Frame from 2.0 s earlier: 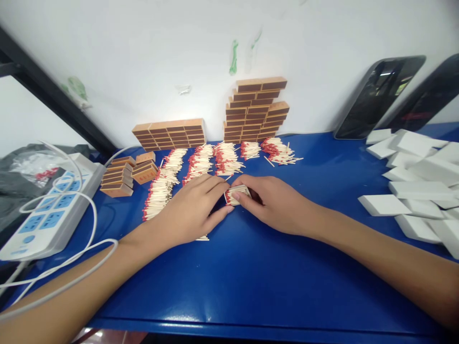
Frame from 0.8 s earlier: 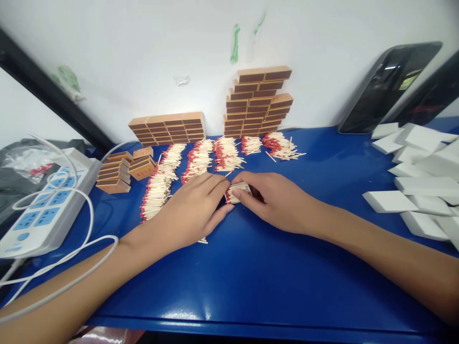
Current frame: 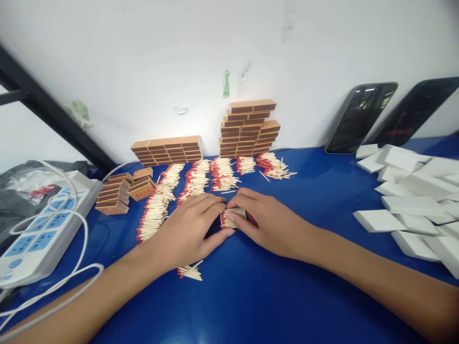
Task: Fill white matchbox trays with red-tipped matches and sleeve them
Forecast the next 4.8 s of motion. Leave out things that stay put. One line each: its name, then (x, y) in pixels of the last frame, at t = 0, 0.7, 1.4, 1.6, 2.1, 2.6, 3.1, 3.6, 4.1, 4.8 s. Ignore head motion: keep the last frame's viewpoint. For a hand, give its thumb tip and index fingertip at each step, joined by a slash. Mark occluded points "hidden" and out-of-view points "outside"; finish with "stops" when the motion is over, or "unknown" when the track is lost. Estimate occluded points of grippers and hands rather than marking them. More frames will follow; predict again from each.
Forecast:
white matchbox tray with matches: (233, 219) (232, 218) (233, 218) (232, 218) (234, 208) (234, 206) (240, 181) (234, 186) (232, 192) (230, 209)
orange matchbox sleeve: (141, 188) (141, 188) (141, 188) (141, 188) (151, 185) (162, 181) (174, 177) (207, 191) (208, 195) (211, 211)
left hand: (232, 231)/(230, 212) (233, 230)/(230, 218) (231, 231)/(228, 216) (221, 216)/(218, 197) (140, 182)/(143, 184) unknown
right hand: (229, 214)/(230, 219) (232, 219)/(235, 222) (236, 203)/(239, 203) (232, 226)/(232, 206) (239, 219)/(237, 205) (237, 216)/(236, 202) (239, 191)/(243, 180) (236, 197)/(237, 181) (237, 203)/(229, 186) (237, 184)/(239, 182)

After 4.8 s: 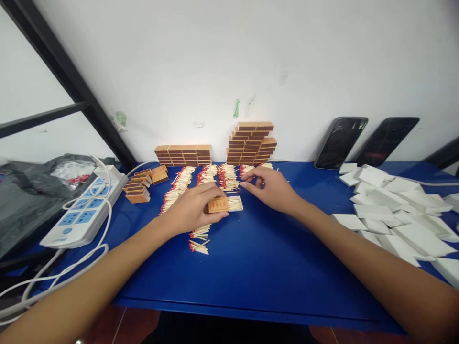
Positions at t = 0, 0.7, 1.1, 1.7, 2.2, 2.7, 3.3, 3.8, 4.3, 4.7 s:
white matchbox tray with matches: (234, 204) (231, 200) (230, 197) (235, 201) (234, 199) (229, 193) (232, 198) (233, 203) (235, 201) (228, 192)
orange matchbox sleeve: (218, 204) (215, 202) (215, 200) (219, 202) (219, 200) (213, 196) (217, 200) (219, 203) (220, 202) (214, 195)
single red-tipped match: hidden hidden hidden hidden hidden (243, 195) (238, 197) (231, 218) stops
left hand: (227, 214)/(224, 201) (224, 210)/(222, 197) (225, 208)/(221, 194) (229, 213)/(228, 196) (228, 210)/(225, 193) (225, 204)/(221, 189) (227, 209)/(224, 194) (230, 213)/(226, 197) (231, 212)/(227, 195) (225, 202)/(220, 190)
right hand: (240, 185)/(242, 184) (250, 186)/(254, 189) (248, 189)/(252, 193) (237, 201)/(246, 201) (239, 190)/(242, 192) (247, 196)/(253, 198) (244, 195)/(247, 199) (242, 199)/(244, 203) (239, 199)/(240, 203) (232, 218)/(237, 220)

